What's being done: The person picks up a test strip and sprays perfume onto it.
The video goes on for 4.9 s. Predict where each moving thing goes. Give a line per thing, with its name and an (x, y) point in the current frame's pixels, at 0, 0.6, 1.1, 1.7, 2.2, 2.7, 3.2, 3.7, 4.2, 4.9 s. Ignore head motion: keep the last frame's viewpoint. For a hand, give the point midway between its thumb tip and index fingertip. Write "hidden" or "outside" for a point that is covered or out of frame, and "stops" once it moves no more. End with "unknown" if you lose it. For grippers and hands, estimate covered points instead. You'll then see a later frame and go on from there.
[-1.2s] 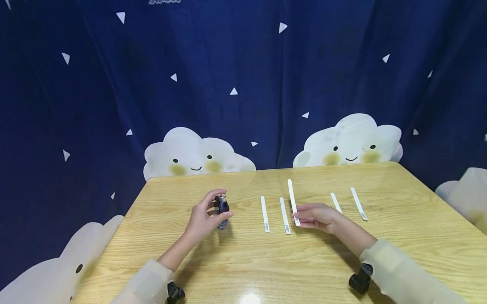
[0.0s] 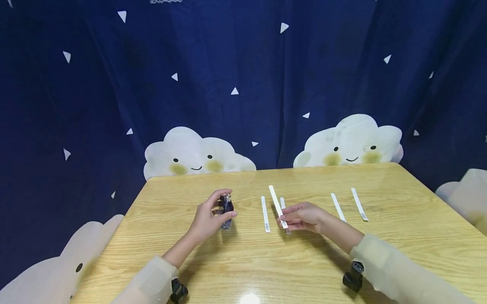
white paper test strip: (278, 207) (275, 208) (271, 208) (270, 210) (271, 210) (271, 212) (270, 211) (270, 212) (278, 210) (294, 204)
left hand: (237, 202) (241, 200) (246, 202) (247, 203) (245, 200) (245, 201) (246, 201) (247, 202) (242, 202) (236, 203)
right hand: (281, 218) (280, 218) (276, 218) (275, 219) (275, 220) (275, 221) (276, 221) (276, 222) (283, 220) (297, 213)

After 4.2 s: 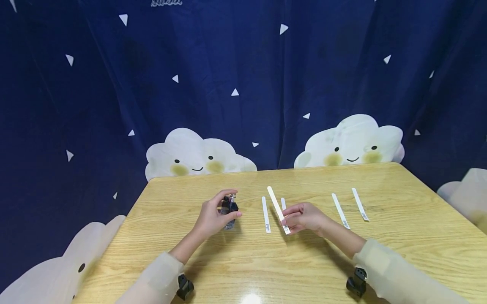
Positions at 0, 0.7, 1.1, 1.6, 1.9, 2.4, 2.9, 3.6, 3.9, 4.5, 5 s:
white paper test strip: (279, 210) (294, 204) (297, 205) (301, 208) (301, 212) stops
white paper test strip: (341, 211) (341, 211) (341, 211) (341, 211) (341, 211) (341, 211) (341, 211) (337, 214) (336, 213) (333, 214) (330, 214)
right hand: (283, 220) (298, 213) (301, 213) (305, 216) (305, 218) (308, 218) (324, 212) (345, 216) (343, 219) stops

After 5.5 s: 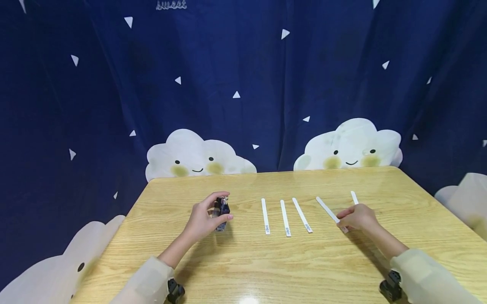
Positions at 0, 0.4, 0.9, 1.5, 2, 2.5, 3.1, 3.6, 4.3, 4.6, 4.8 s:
dark perfume bottle: (222, 214) (221, 214) (222, 213) (226, 211) (226, 210) (228, 205) (232, 203) (235, 202) (232, 201) stops
white paper test strip: (331, 214) (322, 209) (311, 204) (300, 203) (290, 201) (282, 198) (274, 199) (273, 201) (273, 205) stops
left hand: (234, 205) (232, 205) (234, 203) (237, 203) (238, 201) (240, 196) stops
right hand: (341, 223) (330, 218) (315, 214) (305, 214) (295, 211) (287, 209) (279, 210) (278, 213) stops

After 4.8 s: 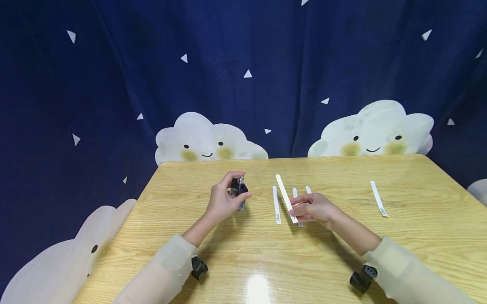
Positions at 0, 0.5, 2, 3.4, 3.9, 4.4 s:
dark perfume bottle: (239, 193) (238, 193) (223, 196) stops
white paper test strip: (286, 198) (294, 200) (328, 207) (345, 227) stops
left hand: (251, 184) (249, 184) (234, 186) stops
right hand: (290, 208) (295, 208) (333, 214) (354, 215) (375, 210) (386, 210)

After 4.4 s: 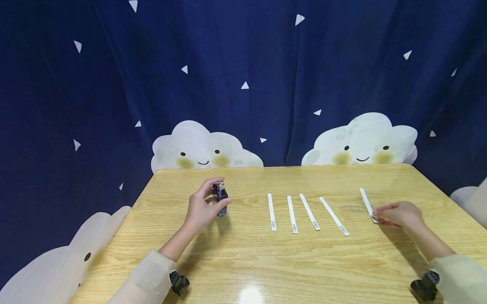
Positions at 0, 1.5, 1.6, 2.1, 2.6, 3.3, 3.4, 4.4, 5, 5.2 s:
dark perfume bottle: (220, 199) (220, 200) (220, 200) (220, 199) (222, 200) (226, 199) (226, 199) (232, 197) (237, 202) (238, 204)
white paper test strip: (368, 205) (357, 206) (355, 205) (336, 201) (321, 204) (310, 203) (308, 203) (292, 205) (288, 203) (287, 204)
left hand: (230, 189) (230, 190) (230, 189) (230, 190) (232, 190) (235, 189) (236, 189) (243, 188) (249, 194) (250, 195)
right hand: (376, 215) (368, 216) (365, 216) (343, 214) (329, 212) (316, 212) (315, 213) (297, 215) (294, 214) (293, 214)

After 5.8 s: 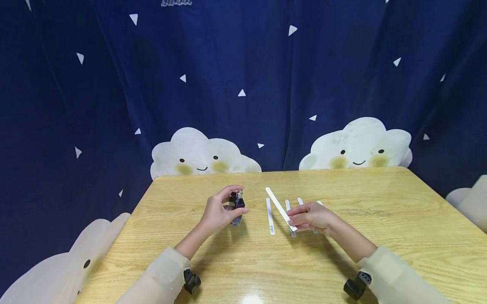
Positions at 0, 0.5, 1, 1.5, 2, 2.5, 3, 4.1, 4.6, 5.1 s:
dark perfume bottle: (237, 208) (236, 210) (234, 208) (232, 208) (229, 208) (228, 209) (227, 208) (226, 209) (226, 210) hidden
white paper test strip: (281, 209) (282, 209) (283, 211) (286, 210) (295, 208) (309, 208) (327, 211) (342, 215) (344, 215) hidden
left hand: (248, 199) (248, 201) (246, 199) (244, 200) (241, 200) (239, 200) stops
right hand: (288, 219) (289, 219) (290, 220) (293, 220) (302, 218) (314, 218) (331, 220) (346, 225) (351, 224) unknown

